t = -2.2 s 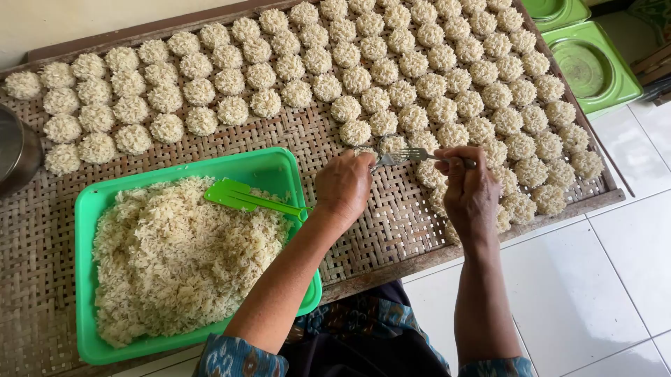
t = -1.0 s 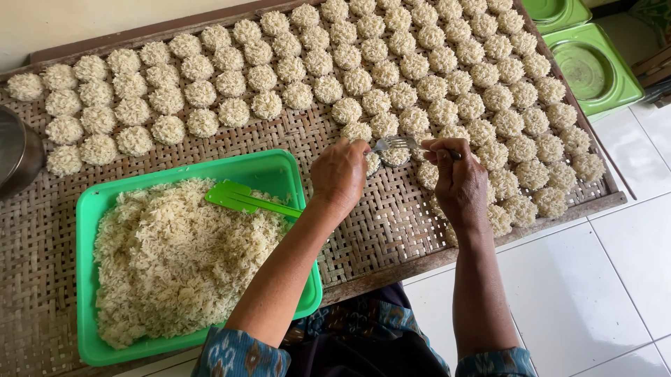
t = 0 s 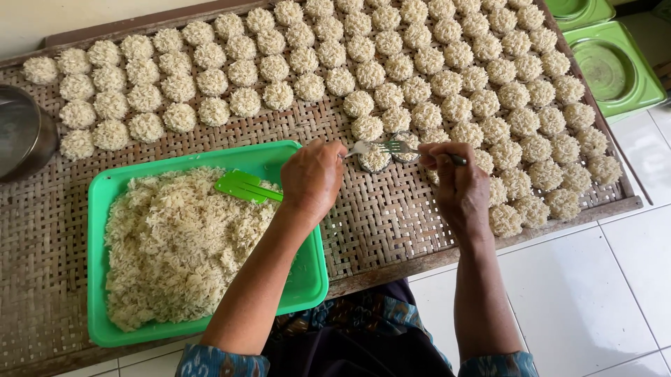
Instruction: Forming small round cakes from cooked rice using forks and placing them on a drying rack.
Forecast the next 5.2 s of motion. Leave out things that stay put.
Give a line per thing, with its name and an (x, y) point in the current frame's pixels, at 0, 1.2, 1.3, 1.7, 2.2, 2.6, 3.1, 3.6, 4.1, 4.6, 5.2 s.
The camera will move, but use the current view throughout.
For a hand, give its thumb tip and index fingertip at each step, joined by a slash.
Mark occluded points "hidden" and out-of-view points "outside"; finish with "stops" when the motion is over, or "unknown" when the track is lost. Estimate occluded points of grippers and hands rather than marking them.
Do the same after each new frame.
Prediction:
metal fork: (353, 151) (348, 161) (351, 161) (304, 175) (220, 200) (185, 262) (159, 292) (170, 287) (169, 281) (175, 280) (191, 269)
metal fork: (417, 152) (402, 160) (402, 161) (397, 150) (206, 237) (162, 298) (140, 324) (149, 320) (150, 319) (156, 318) (171, 306)
green plastic spatula: (257, 191) (257, 191) (257, 191) (257, 191) (257, 191) (248, 189) (293, 253) (277, 262) (263, 233) (253, 195) (277, 264)
left hand: (333, 163)/(340, 156) (330, 174)/(337, 170) (331, 176)/(338, 171) (316, 188)/(318, 165) (211, 250)/(232, 241) (178, 295)/(191, 283) (158, 313)/(171, 301) (168, 308)/(177, 298) (171, 311)/(183, 302) (177, 310)/(189, 301) (189, 299)/(197, 286)
right hand: (443, 150)/(433, 151) (432, 159)/(422, 163) (432, 160)/(423, 164) (434, 174)/(427, 161) (262, 247)/(259, 249) (265, 215)/(255, 202) (315, 258)/(295, 251) (276, 270)/(261, 262) (253, 248)/(242, 240) (262, 211)/(261, 206) (210, 222)/(216, 225)

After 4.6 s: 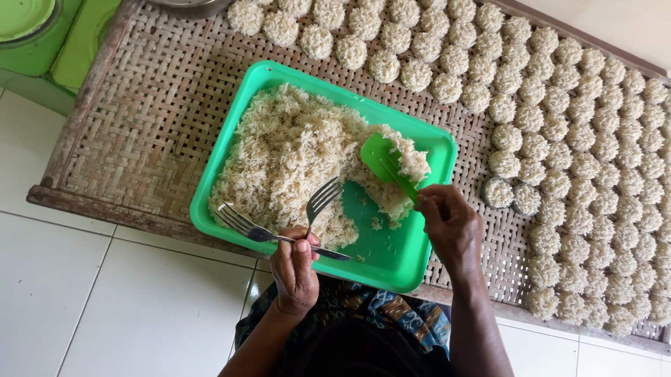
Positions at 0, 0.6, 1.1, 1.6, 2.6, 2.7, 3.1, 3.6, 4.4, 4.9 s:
metal fork: (312, 213) (339, 215) (340, 214) (341, 211) (389, 220) (377, 219) (375, 216) (397, 219) (405, 234) (402, 234)
metal fork: (278, 238) (302, 236) (303, 235) (305, 234) (344, 232) (337, 233) (335, 233) (353, 233) (361, 240) (358, 240)
green plastic spatula: (395, 174) (380, 248) stops
small clump of cooked rice: hidden hidden hidden hidden hidden hidden hidden (450, 174) (548, 211) (541, 207)
left hand: (304, 243)/(313, 240) (325, 241)/(333, 232) (327, 242)/(336, 235) (328, 240)/(335, 233) (370, 244)/(372, 234) (359, 243)/(365, 233) (358, 243)/(364, 236) (377, 244)/(379, 234) (384, 252)/(388, 244) (382, 252)/(385, 243)
right hand: (421, 200)/(423, 196) (403, 190)/(400, 195) (396, 163)/(399, 150) (423, 173)/(417, 172) (411, 186)/(406, 175) (420, 184)/(414, 172) (430, 189)/(423, 183) (461, 188)/(450, 160) (567, 208)/(557, 204) (564, 211)/(566, 207)

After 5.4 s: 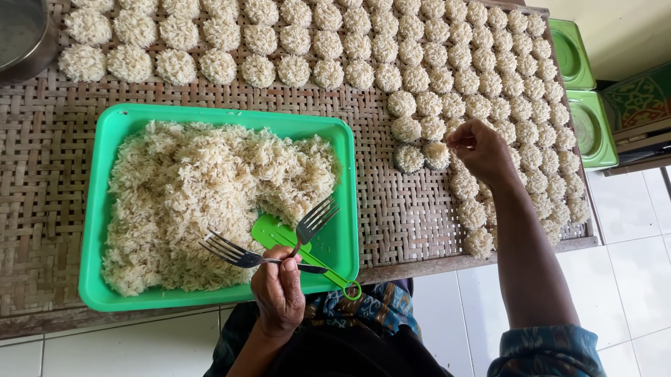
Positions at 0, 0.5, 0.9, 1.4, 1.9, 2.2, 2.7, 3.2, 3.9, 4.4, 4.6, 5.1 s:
metal fork: (304, 235) (292, 231) (291, 233) (287, 230) (282, 230) stops
metal fork: (263, 261) (256, 260) (254, 262) (250, 262) stops
left hand: (292, 261)/(292, 250) (282, 261)/(283, 250) (280, 263)/(282, 252) stops
right hand: (456, 153)/(455, 142) (371, 155)/(365, 155) (330, 191)/(305, 180) (326, 189)/(309, 178) (324, 189)/(320, 183) (330, 194)/(312, 180) (326, 188)/(317, 182) (331, 189)/(318, 183) (313, 188)/(313, 181) (305, 188)/(307, 181) stops

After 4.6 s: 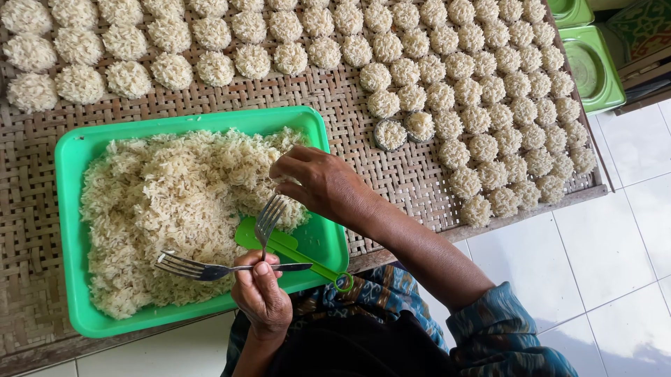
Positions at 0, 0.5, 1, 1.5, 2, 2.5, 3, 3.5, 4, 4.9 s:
metal fork: (263, 232) (263, 232) (264, 231) (268, 233) (268, 232) (267, 232) (267, 232) (268, 231) (266, 229) (349, 159)
metal fork: (231, 269) (230, 269) (232, 268) (233, 268) (232, 268) (232, 268) (233, 267) (234, 266) (232, 265) (315, 190)
small clump of cooked rice: hidden hidden (310, 156) (390, 135) stops
left hand: (260, 264)/(267, 253) (260, 263)/(265, 253) (261, 262)/(265, 251) (263, 263)/(268, 253) (262, 263)/(267, 253) (261, 262)/(266, 254) (261, 263)/(265, 253) (263, 262)/(265, 252) (261, 261)/(265, 251) (343, 200)/(339, 199)
right hand: (277, 187)/(277, 177) (278, 189)/(276, 179) (313, 164)/(302, 151) (396, 129)/(392, 127) (400, 122)/(394, 123) (406, 119)/(400, 120) (399, 117)/(396, 119) (400, 125)/(402, 121) (393, 121)/(397, 123) (412, 137)/(402, 134)

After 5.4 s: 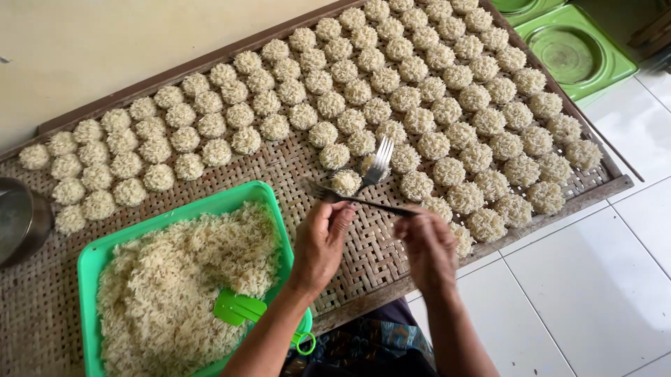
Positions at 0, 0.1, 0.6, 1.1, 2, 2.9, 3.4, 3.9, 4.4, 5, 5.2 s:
metal fork: (370, 178) (360, 174) (357, 165) (366, 173) (368, 172) (352, 175) (347, 173) (356, 175) (352, 174) (361, 170) (361, 174)
metal fork: (367, 203) (408, 197) (453, 167) (422, 165) (418, 170) (414, 173) (405, 177) (412, 172) (407, 164) (411, 170) (412, 169)
left hand: (346, 210)/(349, 211) (335, 201)/(334, 203) (336, 179)/(341, 170) (340, 187)/(348, 180) (348, 186)/(353, 177) (329, 189)/(337, 182) (330, 188)/(335, 180) (337, 189)/(343, 182) (334, 188)/(339, 183) (341, 183)/(348, 176) (345, 188)/(350, 181)
right hand: (421, 218)/(410, 211) (473, 208)/(463, 202) (478, 171)/(486, 163) (440, 168)/(433, 167) (433, 175)/(426, 173) (441, 174)/(431, 174) (425, 179)/(418, 177) (434, 176)/(424, 174) (427, 166)/(419, 165) (437, 169)/(429, 168) (434, 168)/(424, 167)

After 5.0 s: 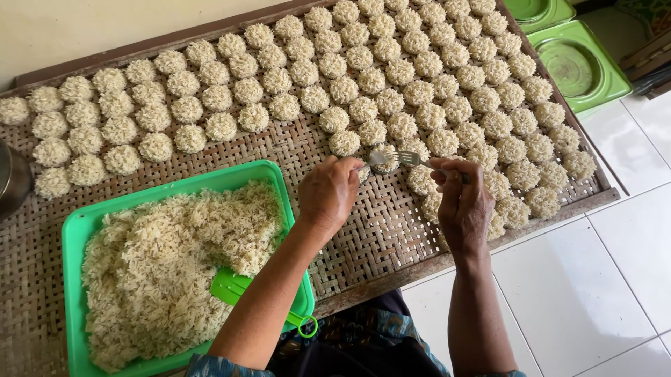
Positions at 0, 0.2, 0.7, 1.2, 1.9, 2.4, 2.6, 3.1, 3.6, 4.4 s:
metal fork: (371, 161) (371, 165) (354, 158) (356, 158) (371, 156) (363, 168) (359, 163) (354, 159) (362, 155) (357, 162)
metal fork: (428, 164) (428, 164) (426, 152) (419, 150) (426, 155) (428, 167) (421, 166) (406, 157) (399, 156) (420, 158)
left hand: (350, 173)/(357, 166) (353, 178)/(359, 171) (339, 173)/(343, 167) (341, 172)/(345, 168) (352, 168)/(358, 162) (342, 180)/(350, 173) (337, 176)/(345, 170) (335, 173)/(341, 168) (344, 166)/(352, 161) (339, 174)/(347, 169)
right hand: (455, 166)/(446, 165) (452, 164)/(440, 163) (446, 151)/(438, 150) (440, 151)/(430, 152) (448, 154)/(441, 153) (456, 165)/(446, 166) (447, 167)/(437, 167) (426, 156)/(417, 157) (419, 153)/(411, 157) (445, 156)/(435, 159)

